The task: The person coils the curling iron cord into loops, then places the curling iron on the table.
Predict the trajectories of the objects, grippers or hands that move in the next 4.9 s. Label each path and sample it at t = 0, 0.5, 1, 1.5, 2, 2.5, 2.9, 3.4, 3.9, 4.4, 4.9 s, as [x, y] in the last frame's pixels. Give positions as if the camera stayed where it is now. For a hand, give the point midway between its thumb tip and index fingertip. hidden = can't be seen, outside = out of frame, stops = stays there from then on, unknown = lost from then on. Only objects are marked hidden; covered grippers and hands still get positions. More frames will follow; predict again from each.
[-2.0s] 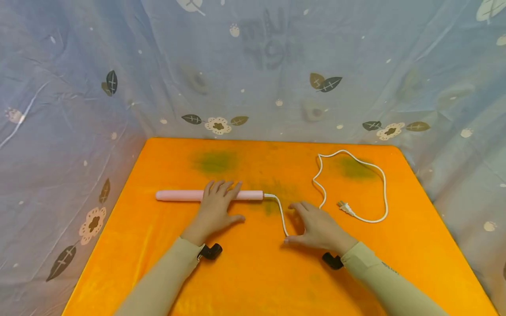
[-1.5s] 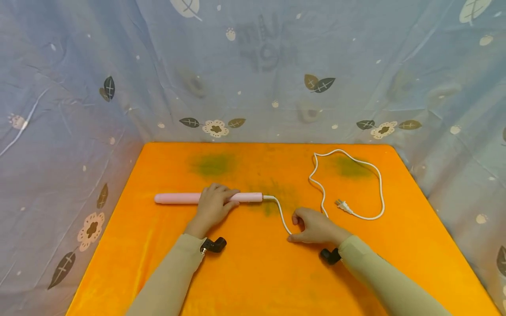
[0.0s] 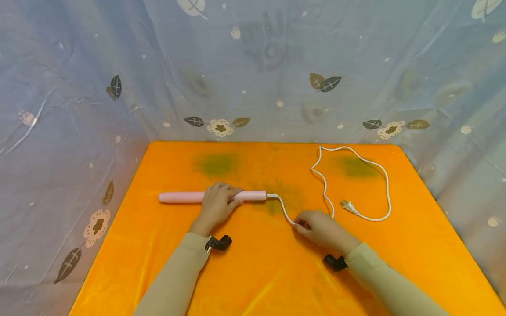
pink curling iron with white cord: [213, 197] [213, 198] [213, 198] [213, 197] [217, 203] [223, 206] [226, 201] [225, 197] [225, 199] [226, 203] [225, 208]
left hand: [244, 196] [244, 196] [245, 196] [244, 196] [248, 209] [252, 210] [254, 203] [253, 196] [256, 199] [256, 205] [258, 213]
right hand: [296, 229] [278, 230] [272, 225] [266, 214] [266, 209] [277, 195] [280, 202] [277, 215] [278, 223] [282, 222] [278, 212]

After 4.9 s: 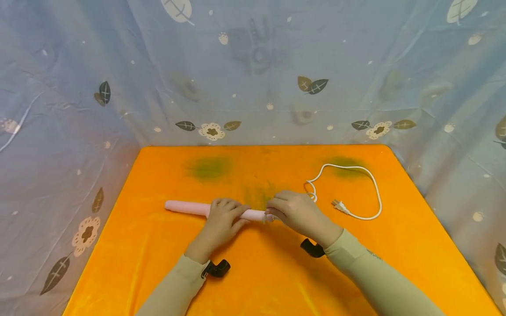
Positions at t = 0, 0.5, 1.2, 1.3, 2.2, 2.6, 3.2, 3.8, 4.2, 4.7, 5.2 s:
left hand: [250, 215] [250, 217] [246, 214] [245, 212] [244, 202] [244, 204] [244, 208] [247, 211] [246, 212] [245, 211] [241, 209]
right hand: [269, 212] [270, 202] [273, 200] [273, 202] [266, 226] [265, 229] [262, 221] [266, 208] [269, 198] [269, 195] [266, 204]

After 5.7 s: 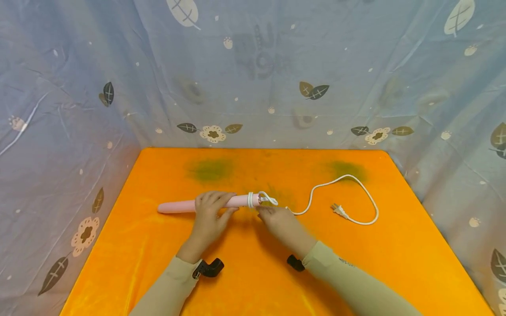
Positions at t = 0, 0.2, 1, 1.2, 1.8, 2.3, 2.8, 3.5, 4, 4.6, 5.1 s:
left hand: [239, 204] [238, 202] [241, 207] [239, 204] [240, 208] [242, 213] [242, 214] [241, 209] [239, 203] stops
right hand: [259, 215] [255, 222] [257, 223] [261, 225] [257, 218] [257, 205] [263, 194] [263, 209] [257, 220] [269, 217] [258, 235]

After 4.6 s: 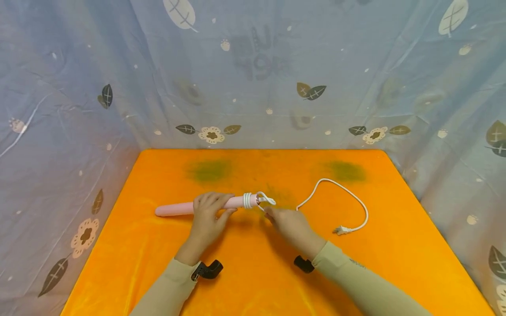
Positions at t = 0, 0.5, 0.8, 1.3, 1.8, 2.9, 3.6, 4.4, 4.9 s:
pink curling iron with white cord: [206, 206] [206, 206] [207, 208] [210, 213] [211, 216] [208, 214] [210, 204] [213, 205] [214, 208]
left hand: [237, 205] [237, 204] [239, 208] [242, 216] [244, 222] [238, 218] [240, 205] [244, 205] [245, 210]
right hand: [267, 217] [257, 235] [255, 229] [257, 223] [259, 211] [257, 216] [255, 216] [255, 221] [255, 225]

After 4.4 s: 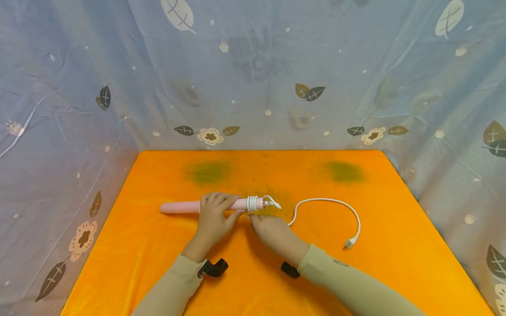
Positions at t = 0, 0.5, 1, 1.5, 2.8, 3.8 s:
pink curling iron with white cord: [212, 206] [213, 210] [213, 213] [217, 219] [216, 210] [216, 209]
left hand: [243, 206] [245, 211] [247, 218] [249, 226] [246, 214] [248, 211]
right hand: [254, 222] [255, 226] [260, 219] [268, 206] [261, 214] [254, 232]

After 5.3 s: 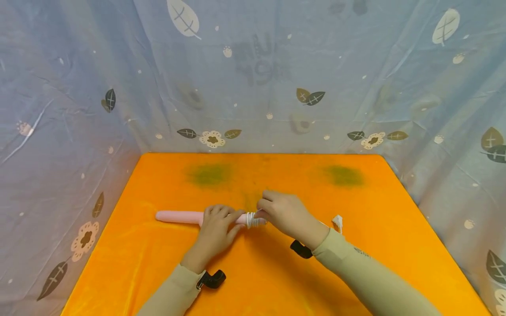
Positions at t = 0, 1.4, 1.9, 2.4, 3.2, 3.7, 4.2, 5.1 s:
left hand: [245, 220] [247, 227] [246, 223] [244, 208] [240, 205] [243, 211] [244, 214] [250, 222]
right hand: [260, 217] [258, 212] [258, 210] [256, 217] [251, 232] [249, 226] [254, 224] [260, 212]

